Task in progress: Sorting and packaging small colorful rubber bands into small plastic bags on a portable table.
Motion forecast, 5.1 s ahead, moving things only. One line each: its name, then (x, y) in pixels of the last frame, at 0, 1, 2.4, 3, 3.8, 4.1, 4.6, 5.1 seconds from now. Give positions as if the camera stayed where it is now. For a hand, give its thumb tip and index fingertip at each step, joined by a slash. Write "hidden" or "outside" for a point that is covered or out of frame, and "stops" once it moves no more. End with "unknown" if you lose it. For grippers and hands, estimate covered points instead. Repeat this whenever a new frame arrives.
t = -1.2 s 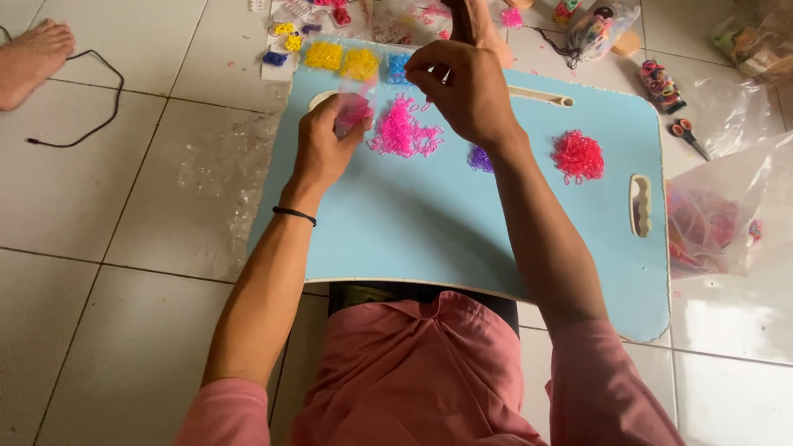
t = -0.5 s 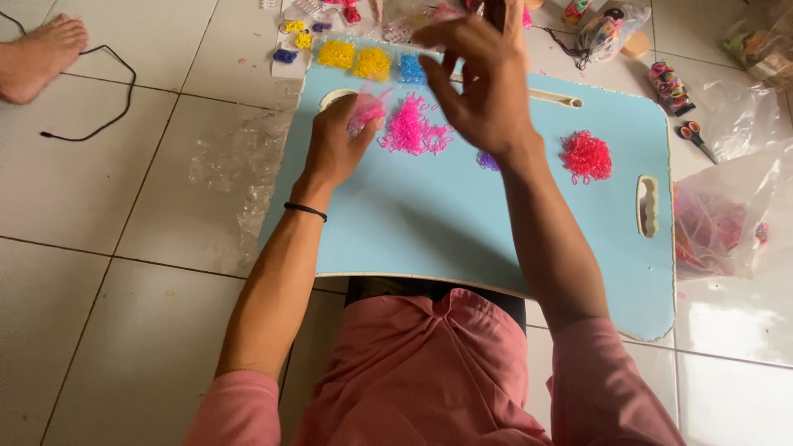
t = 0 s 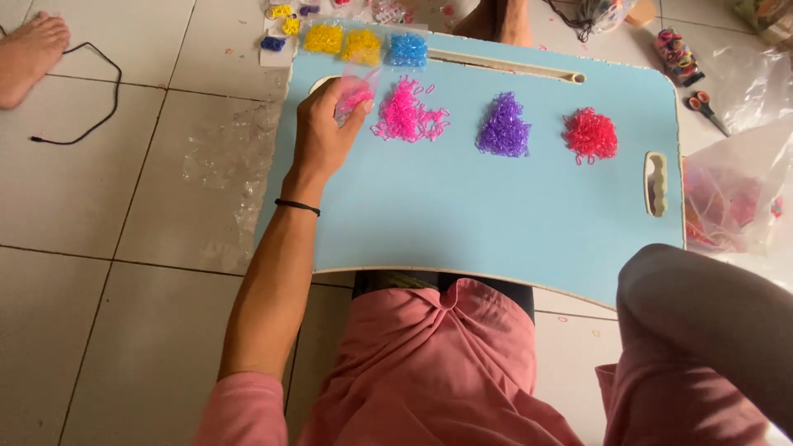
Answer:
small clear plastic bag of pink rubber bands: (354, 94) (358, 96) (372, 110) (378, 112) (395, 124) (392, 113) (394, 100) (362, 70)
left hand: (368, 101)/(363, 89) (370, 109)/(365, 93) (386, 123)/(382, 109) (388, 129)/(383, 107) (399, 151)/(402, 124) (398, 127)/(390, 103) (391, 114)/(390, 110) (361, 86)/(359, 88)
right hand: (519, 39)/(530, 31) (494, 79)/(503, 58) (412, 43)/(402, 32) (400, 78)/(396, 74) (410, 124)/(409, 112) (413, 112)/(413, 101) (409, 114)/(407, 110) (420, 121)/(421, 108)

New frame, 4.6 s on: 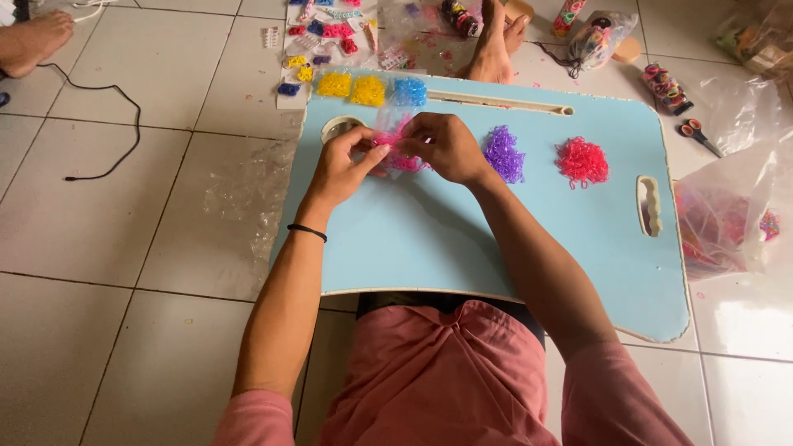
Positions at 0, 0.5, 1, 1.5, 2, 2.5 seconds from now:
small clear plastic bag of pink rubber bands: (390, 134) (361, 109) (382, 124) (390, 132) (374, 120) (389, 127)
left hand: (388, 146)/(387, 143) (360, 122)/(358, 124) (378, 140)/(374, 136) (386, 152)/(383, 145) (369, 134)/(366, 133) (381, 146)/(376, 137)
right hand: (404, 145)/(403, 142) (415, 151)/(416, 139) (435, 106)/(435, 98) (404, 106)/(414, 107) (427, 153)/(425, 141) (444, 108)/(443, 102)

